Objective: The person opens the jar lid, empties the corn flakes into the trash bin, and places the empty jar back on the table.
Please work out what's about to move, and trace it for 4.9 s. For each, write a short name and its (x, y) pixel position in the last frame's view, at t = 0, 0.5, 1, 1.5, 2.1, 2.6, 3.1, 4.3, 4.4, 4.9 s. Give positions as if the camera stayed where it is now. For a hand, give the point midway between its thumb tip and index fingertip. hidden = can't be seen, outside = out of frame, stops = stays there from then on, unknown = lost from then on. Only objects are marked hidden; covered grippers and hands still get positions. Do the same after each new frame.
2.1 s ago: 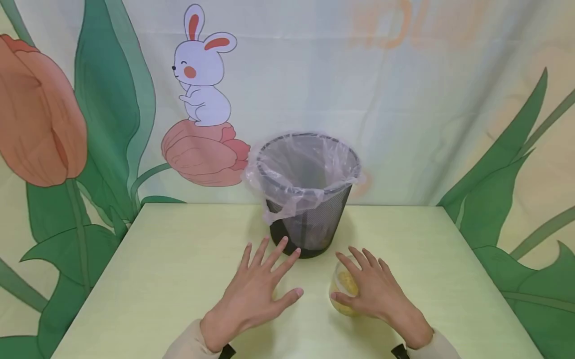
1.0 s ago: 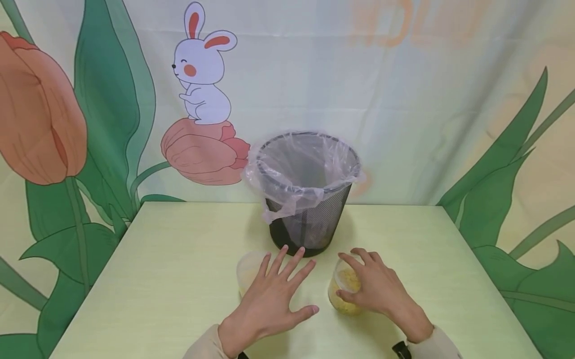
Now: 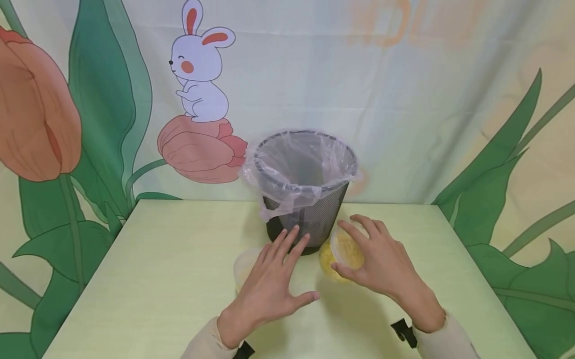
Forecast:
clear plastic jar of corn flakes: (340, 258) (334, 251) (323, 249) (310, 250) (301, 250) (296, 250) (295, 250) (292, 255) stops
round translucent jar lid: (350, 245) (347, 242) (340, 242) (328, 242) (316, 243) (312, 243) (310, 243) (313, 249) stops
left hand: (304, 255) (304, 249) (307, 245) (307, 242) (302, 242) (297, 237) (295, 236) (292, 241) stops
right hand: (325, 237) (322, 233) (316, 230) (304, 232) (292, 233) (287, 232) (285, 233) (286, 240) stops

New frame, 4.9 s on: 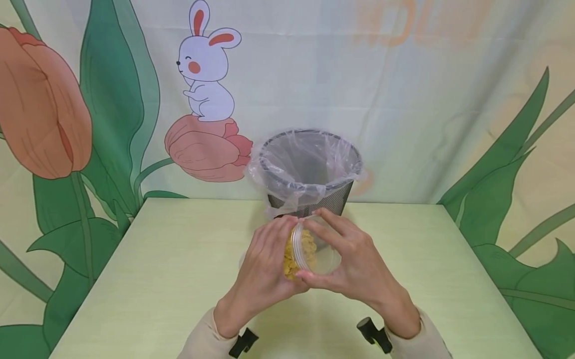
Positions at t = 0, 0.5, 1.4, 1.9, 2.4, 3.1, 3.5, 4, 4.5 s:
clear plastic jar of corn flakes: (296, 253) (296, 258) (295, 273) (291, 251) (295, 249) (292, 248) (292, 248) (295, 248) (297, 247)
round translucent jar lid: (317, 247) (315, 252) (312, 270) (309, 245) (314, 243) (311, 245) (311, 246) (313, 243) (317, 244)
left hand: (297, 241) (297, 246) (296, 259) (290, 241) (293, 239) (292, 239) (293, 238) stops
right hand: (292, 240) (290, 249) (295, 275) (303, 226) (293, 227) (293, 245) (296, 253) (303, 217) (295, 227)

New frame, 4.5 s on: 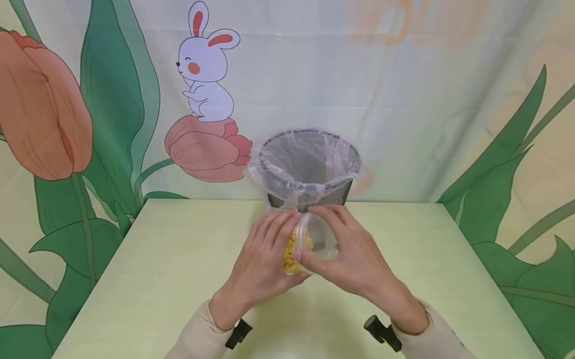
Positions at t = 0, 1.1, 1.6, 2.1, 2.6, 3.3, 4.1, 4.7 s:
clear plastic jar of corn flakes: (296, 246) (292, 253) (287, 248) (278, 239) (263, 230) (249, 233) (247, 232) (245, 228)
round translucent jar lid: (316, 242) (314, 251) (333, 246) (353, 247) (352, 266) (343, 285) stops
left hand: (297, 238) (295, 243) (286, 240) (275, 231) (261, 226) (248, 228) (246, 228) (246, 224)
right hand: (294, 226) (295, 253) (313, 247) (329, 244) (327, 255) (322, 270) (316, 282) (320, 246)

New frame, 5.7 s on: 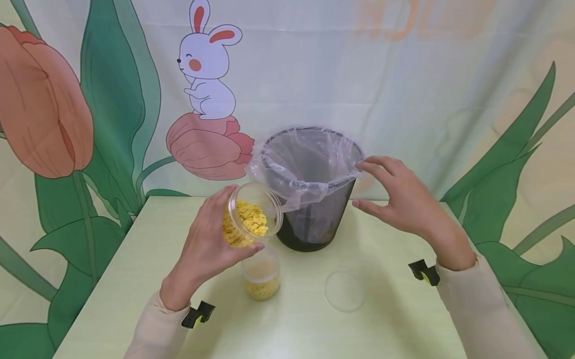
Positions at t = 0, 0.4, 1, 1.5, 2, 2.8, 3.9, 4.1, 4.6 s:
clear plastic jar of corn flakes: (249, 217) (256, 211) (259, 203) (260, 201) (259, 199) (252, 170) (254, 132) (259, 128) (263, 121)
left hand: (247, 214) (255, 208) (257, 201) (258, 200) (257, 197) (252, 172) (255, 136) (257, 132) (263, 126)
right hand: (342, 183) (346, 161) (349, 142) (345, 146) (344, 151) stops

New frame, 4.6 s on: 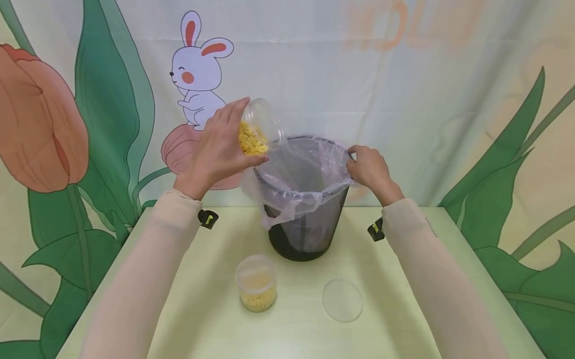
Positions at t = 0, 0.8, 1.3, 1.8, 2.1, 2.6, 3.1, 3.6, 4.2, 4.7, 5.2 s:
clear plastic jar of corn flakes: (256, 131) (262, 127) (267, 127) (269, 129) (270, 130) (272, 131) (273, 134) (276, 135) stops
left hand: (256, 135) (265, 132) (269, 133) (271, 135) (272, 135) (275, 136) (276, 140) (279, 141) stops

